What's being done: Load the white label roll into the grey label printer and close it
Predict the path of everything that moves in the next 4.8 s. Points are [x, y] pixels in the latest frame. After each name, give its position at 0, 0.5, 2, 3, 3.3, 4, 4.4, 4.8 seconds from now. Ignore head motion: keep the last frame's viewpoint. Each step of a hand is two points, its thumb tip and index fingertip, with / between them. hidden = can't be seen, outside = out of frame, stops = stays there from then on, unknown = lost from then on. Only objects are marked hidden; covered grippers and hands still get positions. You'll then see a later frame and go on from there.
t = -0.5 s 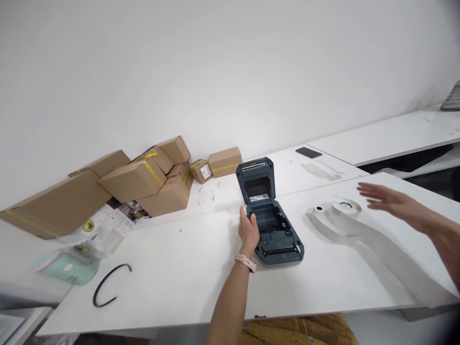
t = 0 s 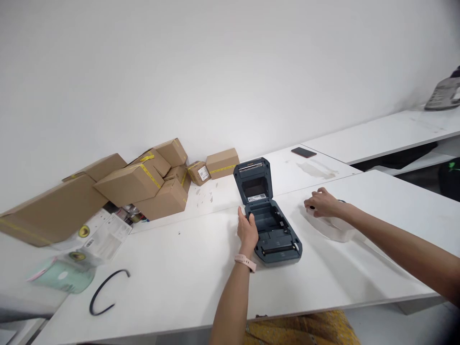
small white paper roll: [312, 211] hidden [264, 224] stops

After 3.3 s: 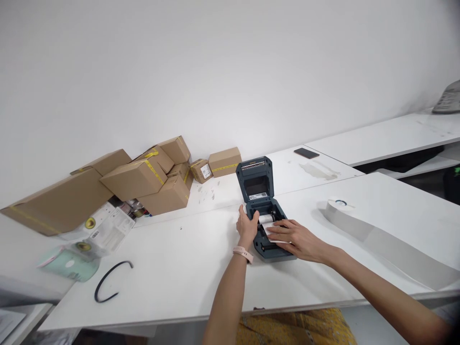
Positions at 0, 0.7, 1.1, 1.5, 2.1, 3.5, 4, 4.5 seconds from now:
grey label printer: [266, 216] [266, 215] [266, 215] [266, 216] [267, 215] [271, 225] stops
left hand: [256, 212]/[243, 205] [256, 212]/[243, 205] [255, 212]/[242, 205] [256, 211]/[242, 205] [255, 211]/[247, 207] [283, 266]/[285, 261] [260, 233]/[247, 227] [249, 245]/[248, 236]
right hand: [278, 244]/[267, 240] [284, 253]/[272, 244] [279, 250]/[268, 242] [283, 254]/[271, 246] [290, 218]/[281, 209] [285, 227]/[282, 211] [288, 226]/[290, 218] [288, 234]/[285, 219]

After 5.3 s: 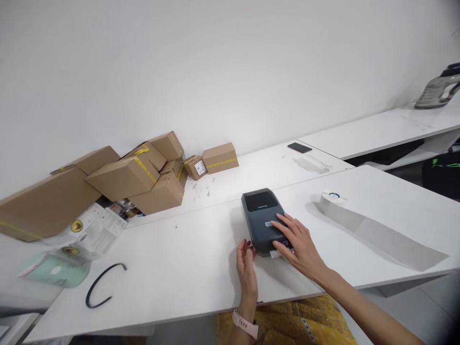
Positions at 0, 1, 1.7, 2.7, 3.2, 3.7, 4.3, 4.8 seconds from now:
grey label printer: [267, 221] [264, 214] [264, 213] stops
small white paper roll: [262, 216] [262, 216] [262, 216] [262, 215] [263, 211] [331, 188] [299, 202] [298, 201]
left hand: [247, 248]/[246, 239] [253, 208]/[239, 200] [252, 208]/[242, 199] [249, 209]/[241, 199] stops
right hand: [276, 241]/[271, 222] [263, 151]/[260, 148] [252, 179]/[253, 161] [259, 216]/[259, 215] [266, 215]/[261, 209] [322, 193]/[320, 187] [298, 206]/[293, 198] unknown

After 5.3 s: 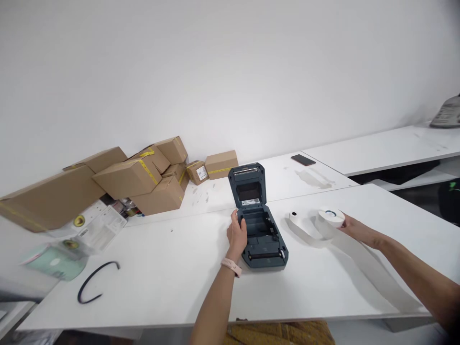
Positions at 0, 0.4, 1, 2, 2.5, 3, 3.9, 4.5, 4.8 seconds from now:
large white label roll: [329, 223] [346, 241] [255, 225] stops
left hand: [242, 220]/[238, 211] [243, 220]/[237, 211] [240, 220]/[234, 210] [242, 224]/[241, 215] [242, 225]/[241, 215] [232, 244]/[231, 240] [269, 282]/[271, 293] [230, 201]/[233, 195] [249, 165]/[246, 161]
right hand: [331, 228]/[320, 215] [351, 266]/[310, 230] [264, 237]/[250, 220] [257, 237]/[249, 219] [258, 236]/[247, 219] [267, 224]/[258, 217] [293, 286]/[263, 258] [282, 289]/[262, 266] [287, 289]/[262, 267]

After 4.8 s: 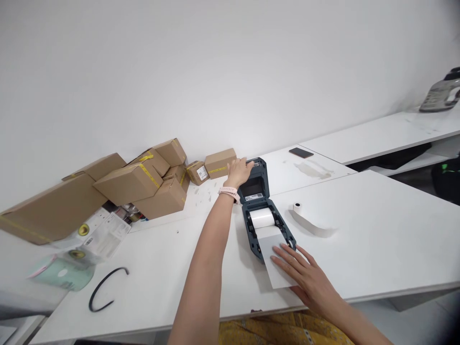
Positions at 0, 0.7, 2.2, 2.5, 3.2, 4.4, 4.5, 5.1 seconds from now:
grey label printer: [263, 215] [267, 223] [267, 228] [268, 228] [266, 227] [268, 226] [268, 226] [266, 222]
left hand: [251, 160]/[247, 157] [276, 249]/[278, 235] [262, 237]/[251, 226] [249, 247]/[249, 237] [240, 254]/[244, 246] [257, 257]/[247, 241] [258, 256]/[247, 239] [243, 225]/[237, 214]
right hand: [299, 277]/[272, 258] [291, 278]/[277, 265] [282, 231]/[283, 226] [282, 238]/[282, 222] [271, 239]/[268, 231] [294, 241]/[289, 227] [293, 242]/[289, 226] [271, 194]/[271, 182]

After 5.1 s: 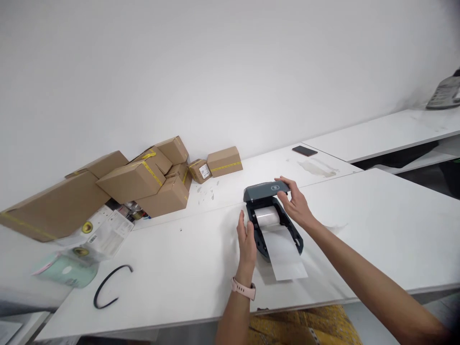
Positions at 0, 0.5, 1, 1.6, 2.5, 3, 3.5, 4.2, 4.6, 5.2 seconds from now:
large white label roll: [267, 218] [267, 218] [267, 218] [265, 217] [268, 212] hidden hidden [353, 209] stops
small white paper roll: [302, 206] [302, 206] [302, 206] [302, 206] [302, 206] [302, 206] [302, 206] [301, 207] [309, 234] [267, 215]
left hand: [250, 223]/[242, 212] [255, 228]/[246, 219] [255, 228]/[246, 220] [252, 212]/[243, 203] stops
right hand: [278, 191]/[278, 179] [259, 154]/[261, 162] [278, 175]/[276, 175] [270, 225]/[256, 210] [277, 222]/[261, 205] unknown

